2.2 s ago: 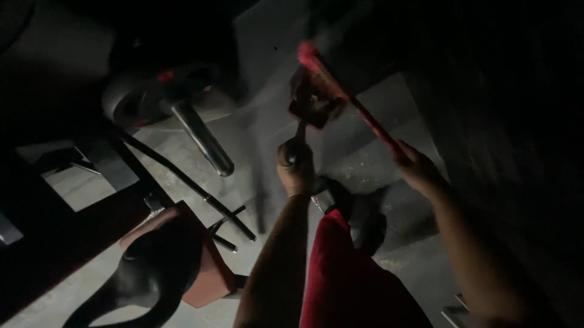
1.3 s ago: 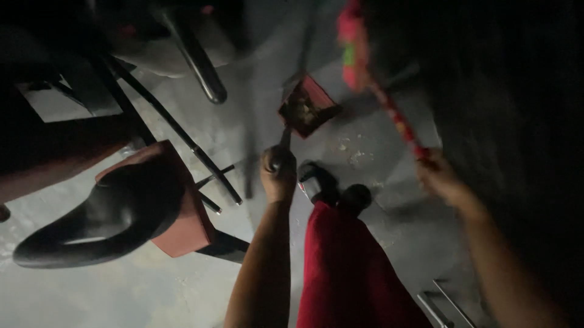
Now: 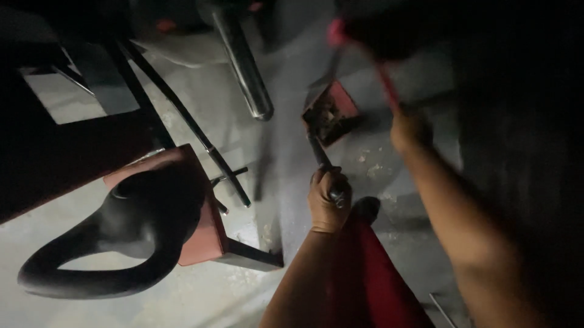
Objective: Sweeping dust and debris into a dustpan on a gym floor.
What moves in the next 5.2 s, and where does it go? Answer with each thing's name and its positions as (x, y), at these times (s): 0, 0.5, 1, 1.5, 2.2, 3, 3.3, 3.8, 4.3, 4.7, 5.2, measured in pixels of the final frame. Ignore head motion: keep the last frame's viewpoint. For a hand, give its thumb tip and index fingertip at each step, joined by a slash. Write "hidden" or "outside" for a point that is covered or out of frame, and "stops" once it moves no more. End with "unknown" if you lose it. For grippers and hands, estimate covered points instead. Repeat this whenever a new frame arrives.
red broom with pink and green bristles: (376, 62) (390, 35) (315, 146) (359, 133) (429, 166) (287, 142) (272, 177) (365, 185) (320, 227) (441, 261) (457, 285)
red dustpan with long black handle: (328, 116) (300, 139) (282, 158) (297, 162) (299, 233) (259, 242) (257, 248) (270, 247) (296, 249) (383, 255) (442, 255)
left hand: (344, 182)/(342, 175) (283, 220)/(276, 218) (282, 223)/(278, 221) (287, 220)/(283, 220) (289, 300)/(284, 302) (273, 306)/(268, 309) (273, 305)/(268, 309) (274, 313)/(270, 316) (271, 305)/(270, 304) (319, 294)/(322, 292) (389, 290)/(393, 284)
right hand: (401, 105)/(402, 111) (435, 100)/(437, 82) (378, 189)/(375, 170) (379, 189)/(378, 171) (448, 208)/(455, 200) (322, 174)/(325, 157) (312, 218)/(310, 202) (388, 245)/(397, 228) (349, 286)/(354, 268) outside/(439, 327) (427, 313)/(429, 313)

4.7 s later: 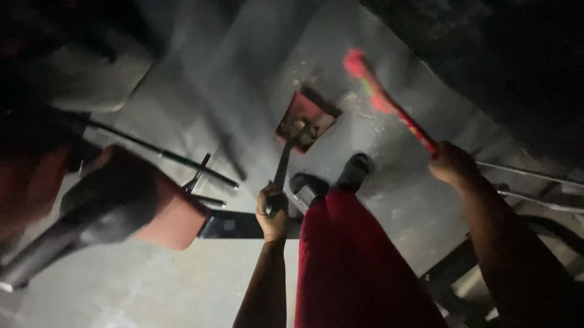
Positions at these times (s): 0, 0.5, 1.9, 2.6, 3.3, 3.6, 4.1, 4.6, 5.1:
red broom with pink and green bristles: (391, 102) (453, 124) (404, 47) (462, 161) (423, 159) (451, 223) (432, 247) (467, 249) (440, 196)
red dustpan with long black handle: (306, 122) (356, 83) (357, 78) (405, 108) (428, 151) (456, 184) (459, 205) (471, 208) (460, 194)
left hand: (278, 194)/(277, 189) (333, 147)/(330, 139) (326, 136)/(325, 127) (350, 146)/(354, 134) (383, 166)/(380, 164) (401, 193)/(405, 184) (416, 222)/(418, 215) (432, 227)/(436, 221) (405, 225)/(409, 225)
right hand: (434, 162)/(438, 162) (444, 169)/(448, 168) (408, 112)/(413, 97) (439, 226)/(452, 220) (402, 234)/(406, 231) (424, 287)/(427, 284) (403, 272)/(404, 274) (438, 300)/(442, 298) (433, 259)/(442, 249)

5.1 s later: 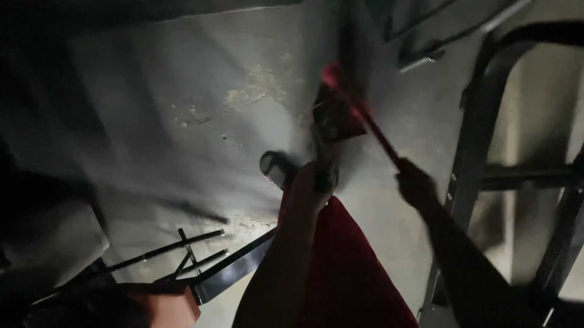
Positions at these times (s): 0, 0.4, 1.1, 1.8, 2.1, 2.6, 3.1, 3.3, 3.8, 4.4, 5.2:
red broom with pink and green bristles: (362, 111) (364, 34) (273, 50) (285, 80) (324, 58) (242, 153) (259, 170) (264, 132) (230, 204) (202, 252) (302, 269)
red dustpan with long black handle: (338, 118) (247, 107) (222, 108) (227, 159) (254, 196) (258, 213) (255, 247) (234, 257) (241, 278) outside outside
left hand: (306, 192)/(312, 188) (262, 177)/(265, 178) (239, 146)/(221, 142) (258, 211)/(257, 208) (290, 245)/(297, 245) (306, 248)/(311, 249) (302, 275)/(308, 279) (297, 295)/(303, 301) outside outside outside
right hand: (401, 175)/(404, 159) (377, 80)/(380, 56) (323, 91)/(323, 79) (363, 105)/(362, 83) (370, 53)/(361, 35) (282, 167)/(274, 152) (319, 166)/(316, 151) (308, 132)/(309, 116) (262, 206)/(259, 197) (245, 232)/(253, 226) (359, 296)/(359, 289)

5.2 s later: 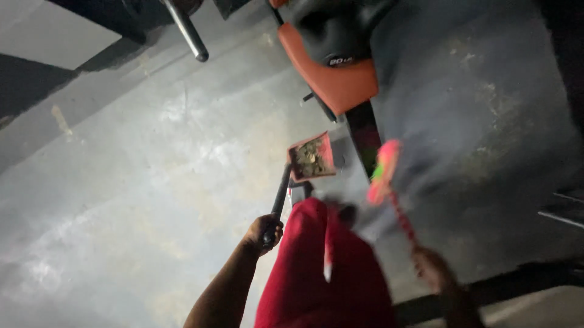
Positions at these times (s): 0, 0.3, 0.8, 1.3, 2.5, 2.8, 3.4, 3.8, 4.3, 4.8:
red broom with pink and green bristles: (393, 197) (368, 203) (330, 182) (339, 147) (343, 156) (331, 165) (314, 172) (363, 230) (295, 170) (334, 171)
red dustpan with long black handle: (311, 159) (312, 164) (294, 160) (290, 145) (288, 140) (287, 141) (288, 149) (275, 154) (267, 154) (240, 133)
left hand: (276, 217)/(277, 224) (279, 216)/(281, 224) (255, 213)/(259, 220) (249, 188)/(251, 193) (268, 172)/(272, 178) (269, 172)/(270, 176) (249, 170)/(250, 176) (234, 172)/(235, 178) (243, 181)/(245, 161) (217, 156)/(222, 154)
right hand: (417, 255)/(411, 253) (375, 269)/(374, 271) (329, 247)/(331, 246) (309, 189)/(316, 186) (310, 191)/(322, 183) (302, 208)/(314, 202) (301, 232)/(307, 229) (360, 259)/(363, 265) (302, 213)/(305, 210) (326, 200)/(331, 200)

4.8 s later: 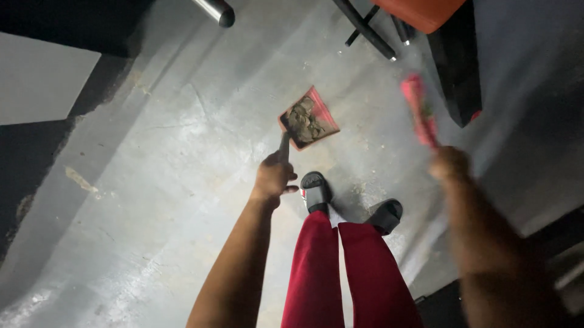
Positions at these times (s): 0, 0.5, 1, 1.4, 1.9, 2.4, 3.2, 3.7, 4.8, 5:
red broom with pink and green bristles: (424, 123) (385, 117) (338, 128) (290, 45) (305, 92) (294, 96) outside outside (241, 48) (233, 54)
red dustpan with long black handle: (308, 120) (295, 118) (290, 119) (278, 108) (277, 109) (274, 113) (163, 31) (157, 25) (161, 39) (165, 51)
left hand: (290, 163)/(293, 157) (291, 151)/(291, 145) (280, 158)/(282, 154) (272, 160)/(273, 149) (281, 149)/(278, 139) (252, 162)/(248, 152) (164, 75)/(171, 69) (161, 65)/(165, 59) (174, 66)/(175, 57) (174, 89)/(172, 78)
right hand: (428, 162)/(433, 160) (423, 170)/(423, 159) (371, 171)/(371, 166) (353, 105)/(349, 82) (361, 133)/(356, 118) (347, 135)/(343, 122) (294, 32)/(295, 15) (302, 45)/(298, 25) (282, 93)/(282, 81) (290, 109)/(288, 85)

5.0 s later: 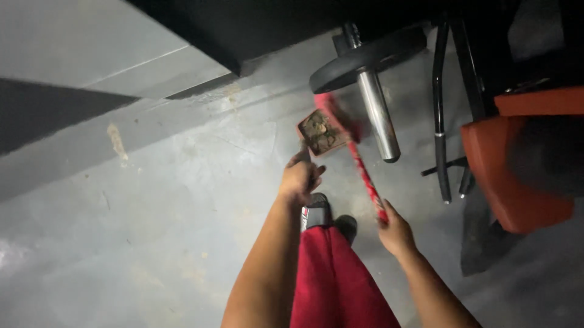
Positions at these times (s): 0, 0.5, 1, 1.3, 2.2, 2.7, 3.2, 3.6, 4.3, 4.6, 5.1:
red broom with pink and green bristles: (351, 144) (381, 137) (377, 103) (309, 115) (293, 83) (306, 124) (311, 139) (329, 140) (261, 149) (305, 134) (255, 155)
red dustpan with long black handle: (321, 132) (263, 142) (211, 127) (206, 125) (208, 127) (214, 129) (219, 133) (216, 144) (213, 170) (208, 167) (194, 173)
left hand: (314, 169)/(307, 148) (238, 213)/(235, 184) (205, 164)/(203, 144) (208, 155)/(206, 138) (212, 158)/(210, 142) (212, 163)/(210, 145) (215, 164)/(214, 146) (193, 199)/(201, 174) (205, 189)/(205, 174) (207, 186)/(208, 172) (192, 205)/(194, 189)
right hand: (377, 216)/(384, 196) (406, 202)/(407, 187) (363, 148)/(368, 138) (318, 172)/(325, 151) (323, 143)/(325, 125) (338, 192)/(342, 173) (317, 191)/(322, 180) (363, 219)/(370, 205) (296, 190)/(299, 172) (343, 186)/(343, 171) (301, 205)/(304, 187)

